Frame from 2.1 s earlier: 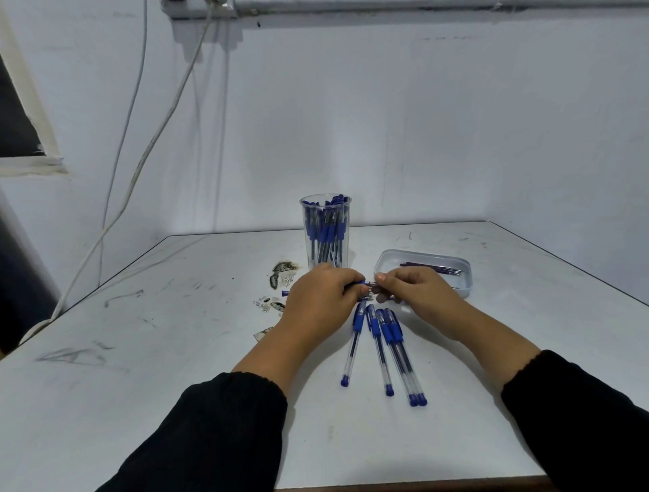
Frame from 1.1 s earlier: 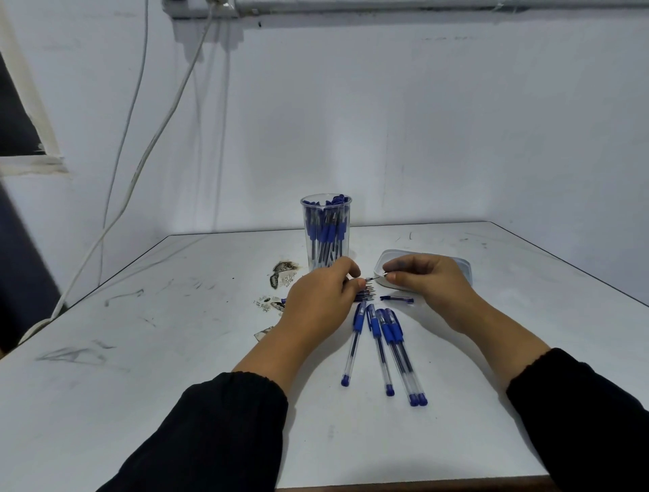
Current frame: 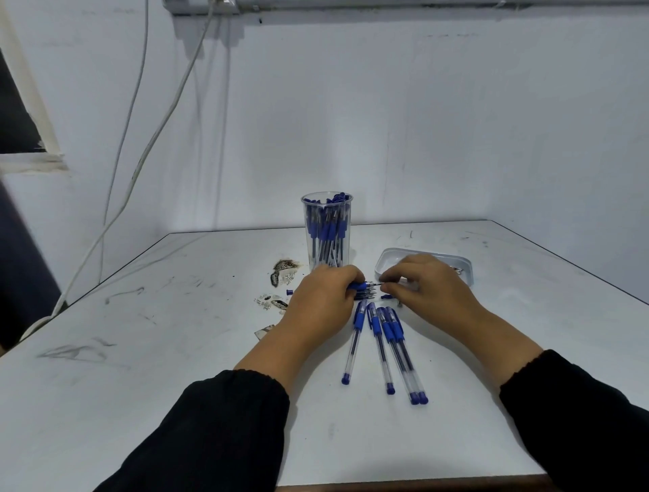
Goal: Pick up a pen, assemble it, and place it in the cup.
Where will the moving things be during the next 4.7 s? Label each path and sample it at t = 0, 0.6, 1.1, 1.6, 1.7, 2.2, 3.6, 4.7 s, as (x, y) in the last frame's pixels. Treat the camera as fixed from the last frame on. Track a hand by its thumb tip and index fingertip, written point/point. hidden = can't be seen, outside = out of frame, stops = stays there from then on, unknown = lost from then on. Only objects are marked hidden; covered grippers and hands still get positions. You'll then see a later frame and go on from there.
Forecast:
clear pen with blue grip: (329, 288) (293, 263) (276, 258) (279, 260) (279, 260) (281, 261) (311, 285) (314, 287)
thin blue ink refill: (340, 286) (371, 266) (339, 283) stops
left hand: (350, 281)/(363, 274) (313, 259)/(326, 253) (292, 252)/(305, 244) (296, 253)/(308, 245) (297, 253)/(309, 245) (299, 254)/(309, 247) (325, 283)/(336, 284) (331, 288)/(341, 288)
right hand: (383, 283)/(379, 277) (413, 265)/(407, 268) (368, 277)/(368, 276) (364, 286)/(366, 282) (365, 285)/(367, 281) (365, 290)/(368, 283) (376, 281)/(377, 281) (425, 280)/(423, 280)

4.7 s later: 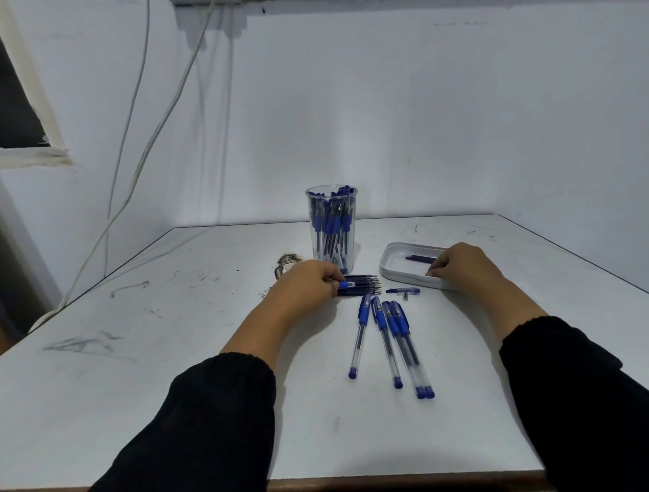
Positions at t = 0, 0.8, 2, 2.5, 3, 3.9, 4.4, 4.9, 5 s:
clear pen with blue grip: (318, 281) (308, 272) (310, 270) (320, 273) (312, 267) (321, 268) stops
small metal pen tip: (406, 296) (406, 296) (406, 296) (406, 296) (406, 296) (406, 296) (385, 260) (374, 262) (374, 262)
thin blue ink refill: (436, 262) (395, 258) (386, 262) (374, 270) (361, 260) (336, 267) (337, 264) hidden hidden
left hand: (336, 281)/(346, 282) (325, 263)/(340, 257) (327, 260)/(342, 253) (333, 266)/(352, 256) (328, 257)/(346, 251) (335, 261)/(353, 252) (336, 258)/(354, 248) stops
right hand: (430, 274)/(428, 274) (404, 260)/(380, 256) (396, 261)/(374, 261) (376, 265)/(357, 249) (392, 254)/(390, 260) (402, 291)/(400, 286) (384, 261)/(386, 255) (375, 264)/(371, 256) (377, 262)/(371, 257)

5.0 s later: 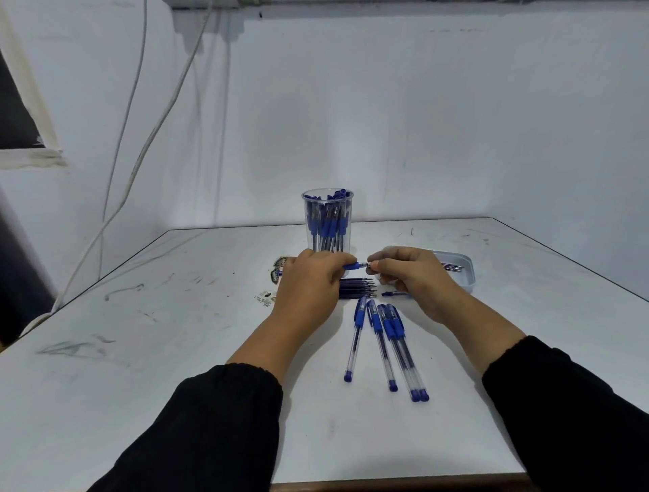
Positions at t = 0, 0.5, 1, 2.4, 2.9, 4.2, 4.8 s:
blue-clipped pen cap: (398, 294) (398, 294) (398, 294) (398, 294) (390, 278) (370, 272) (366, 269)
left hand: (337, 263)/(353, 252) (338, 264)/(356, 252) (338, 262)/(355, 249) (352, 263)/(356, 254) (340, 261)/(349, 253) (349, 258)/(344, 248) (345, 257)/(340, 256)
right hand: (372, 265)/(367, 261) (375, 246)/(368, 268) (375, 248)/(368, 263) (372, 251)/(367, 275) (393, 279)/(390, 279) (365, 282)/(360, 269) (361, 276)/(359, 265)

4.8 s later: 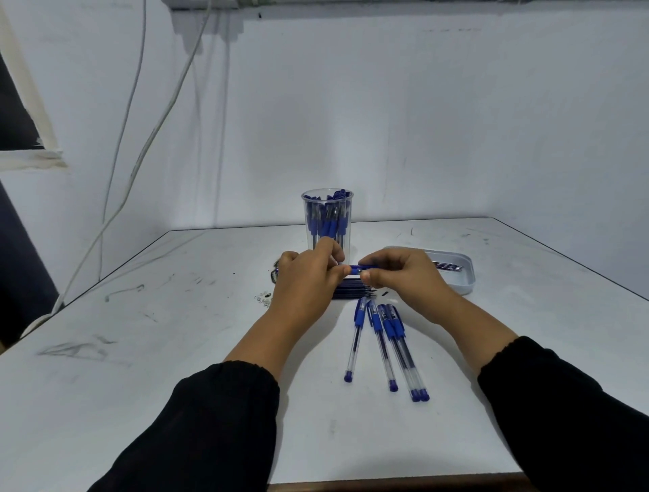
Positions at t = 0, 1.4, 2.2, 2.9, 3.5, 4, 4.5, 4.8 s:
clear pen with blue grip: (331, 270) (325, 229) hidden hidden hidden hidden hidden hidden
clear pen with blue grip: (355, 340) (355, 340) (355, 340) (345, 335) (322, 307) (325, 297) (319, 295) (309, 291)
blue-clipped pen cap: (361, 309) (361, 309) (361, 309) (358, 305) (367, 293) (374, 287) (376, 283) (394, 287)
left hand: (345, 258)/(340, 257) (329, 241)/(299, 213) (337, 278)/(335, 281) (355, 317)/(341, 319) (358, 299)/(359, 294) (366, 286)/(369, 295) (374, 284)/(371, 283) (351, 272)/(353, 269)
right hand: (361, 276)/(359, 265) (317, 183)/(334, 211) (392, 281)/(383, 277) (393, 296)/(386, 293) (383, 291)/(375, 278) (378, 292)/(371, 282) (383, 286)/(374, 276) (400, 282)/(398, 287)

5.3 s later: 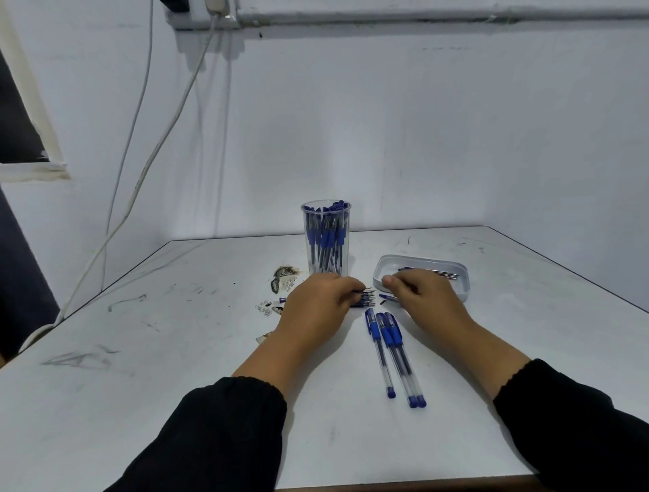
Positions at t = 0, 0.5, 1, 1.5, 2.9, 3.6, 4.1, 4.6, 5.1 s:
small metal pen tip: (368, 290) (373, 291) (372, 290) (373, 290) (392, 301) hidden hidden hidden hidden
right hand: (387, 275)/(388, 294) (367, 295)/(369, 282) (372, 293)/(368, 286) (375, 279)/(371, 297) (396, 297)/(386, 296) (391, 292)/(386, 283) (386, 298)/(380, 294) (385, 299)/(379, 294) (389, 296)/(391, 298)

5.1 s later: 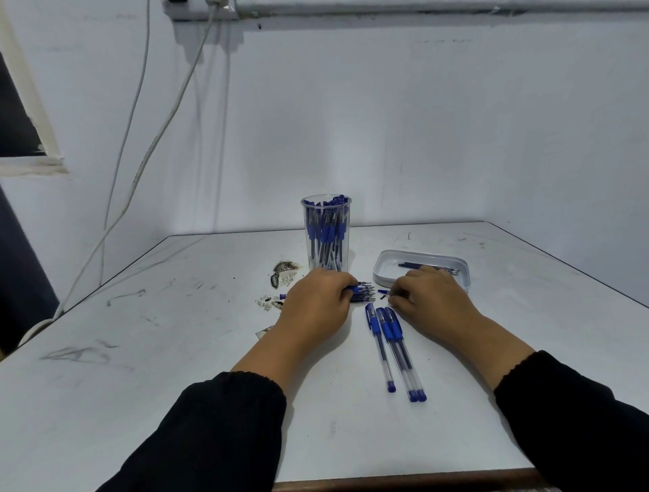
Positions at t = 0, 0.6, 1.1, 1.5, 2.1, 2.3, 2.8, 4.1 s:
clear pen with blue grip: (322, 291) (327, 291) (293, 271) (269, 267) (273, 267) (276, 269) (303, 276) (302, 277)
thin blue ink refill: hidden (338, 289) (366, 273) (358, 275) (339, 284) stops
thin blue ink refill: hidden hidden hidden hidden hidden hidden (425, 267) (384, 267)
left hand: (349, 280)/(358, 274) (350, 284)/(362, 281) (313, 266)/(327, 260) (283, 262)/(298, 255) (286, 263)/(303, 254) (293, 261)/(307, 254) (320, 269)/(336, 262) (322, 268)/(334, 259)
right hand: (389, 291)/(391, 293) (380, 290)/(380, 283) (409, 274)/(406, 275) (399, 267)/(396, 269) (371, 271)/(367, 271) (378, 268)/(373, 269) (433, 272)/(424, 271) (405, 268)/(373, 263)

